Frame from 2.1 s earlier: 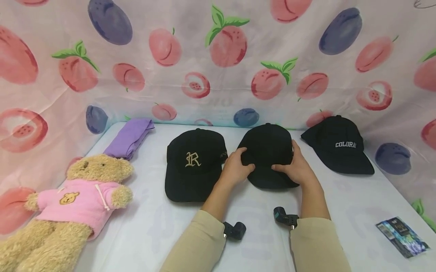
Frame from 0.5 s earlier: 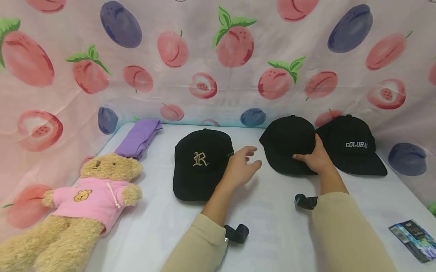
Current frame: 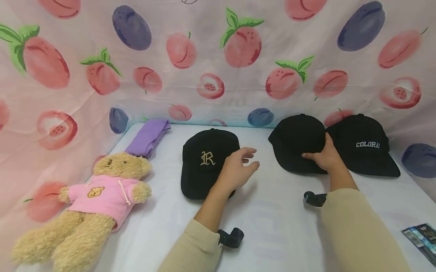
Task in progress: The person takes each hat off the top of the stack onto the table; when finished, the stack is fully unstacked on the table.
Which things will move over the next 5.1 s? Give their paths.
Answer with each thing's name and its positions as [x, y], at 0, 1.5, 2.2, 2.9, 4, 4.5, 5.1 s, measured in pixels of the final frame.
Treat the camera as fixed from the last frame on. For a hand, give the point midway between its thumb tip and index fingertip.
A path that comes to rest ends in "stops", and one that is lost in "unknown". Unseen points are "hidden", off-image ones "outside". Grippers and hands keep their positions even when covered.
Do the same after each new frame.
left hand: [258, 156] [205, 132] [194, 134] [190, 136] [189, 142] [190, 147] [193, 150]
right hand: [317, 143] [321, 143] [316, 141] [302, 140] [265, 138] [247, 143] [233, 152]

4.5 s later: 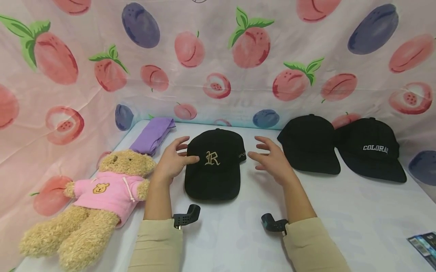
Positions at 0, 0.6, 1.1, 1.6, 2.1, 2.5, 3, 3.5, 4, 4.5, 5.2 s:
black cap with gold R: [214, 163] [214, 163] [214, 163] [213, 163] [208, 164] [208, 161] [207, 159] [208, 153] [211, 149] [214, 145] [224, 141]
left hand: [195, 147] [198, 150] [198, 153] [197, 153] [193, 152] [192, 149] [192, 147] [193, 142] [194, 136] [198, 131] [207, 128]
right hand: [253, 144] [238, 153] [236, 153] [233, 154] [229, 154] [227, 152] [226, 152] [229, 147] [232, 141] [237, 137] [248, 133]

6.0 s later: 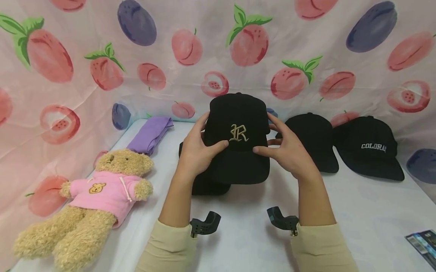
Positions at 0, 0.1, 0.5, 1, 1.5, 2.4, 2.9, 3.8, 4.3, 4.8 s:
black cap with gold R: [238, 138] [239, 138] [246, 138] [253, 140] [257, 143] [261, 154] [262, 161] [252, 154] [253, 151] [253, 147]
black COLORADO cap: [203, 174] [203, 174] [203, 174] [203, 174] [203, 174] [203, 174] [203, 174] [197, 158] stops
left hand: [220, 125] [222, 125] [227, 126] [234, 128] [238, 132] [244, 144] [246, 150] [237, 144] [239, 144] [239, 141]
right hand: [262, 130] [263, 130] [269, 130] [276, 132] [278, 135] [281, 147] [280, 153] [271, 149] [271, 148] [271, 145]

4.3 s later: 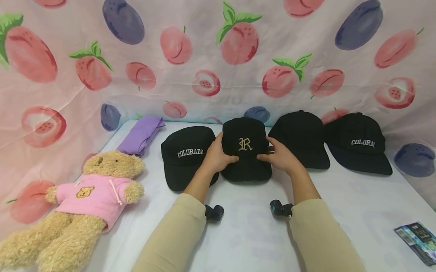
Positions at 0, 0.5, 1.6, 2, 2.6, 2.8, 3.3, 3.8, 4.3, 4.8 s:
black cap with gold R: [245, 150] [246, 146] [246, 139] [246, 137] [249, 136] [250, 135] [254, 135] stops
left hand: [231, 143] [232, 140] [232, 134] [233, 132] [236, 129] [238, 129] [242, 128] [242, 130] [241, 130] [247, 128]
right hand: [263, 146] [263, 143] [263, 139] [263, 137] [265, 133] [267, 133] [270, 131] [270, 131] [272, 129] [268, 125]

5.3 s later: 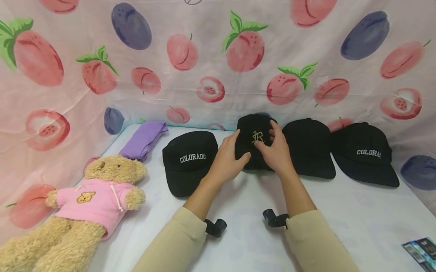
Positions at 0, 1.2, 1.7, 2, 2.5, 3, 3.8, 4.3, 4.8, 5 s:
left hand: [245, 141] [222, 141] [211, 134] [197, 132] [179, 136] [170, 148] [178, 159] [181, 158] [183, 156] [184, 157]
right hand: [266, 131] [243, 132] [232, 130] [224, 133] [219, 139] [214, 151] [211, 157] stops

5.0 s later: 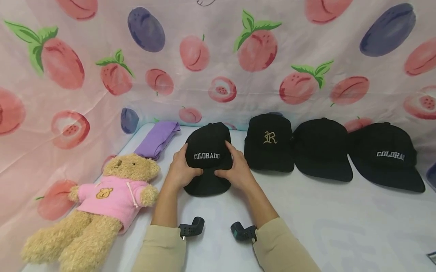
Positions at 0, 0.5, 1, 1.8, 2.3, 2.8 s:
black COLORADO cap: [207, 159] [208, 155] [213, 144] [218, 140] [220, 138] [222, 137]
left hand: [195, 156] [197, 150] [202, 142] [207, 136] stops
right hand: [222, 156] [222, 151] [226, 141] [231, 139] stops

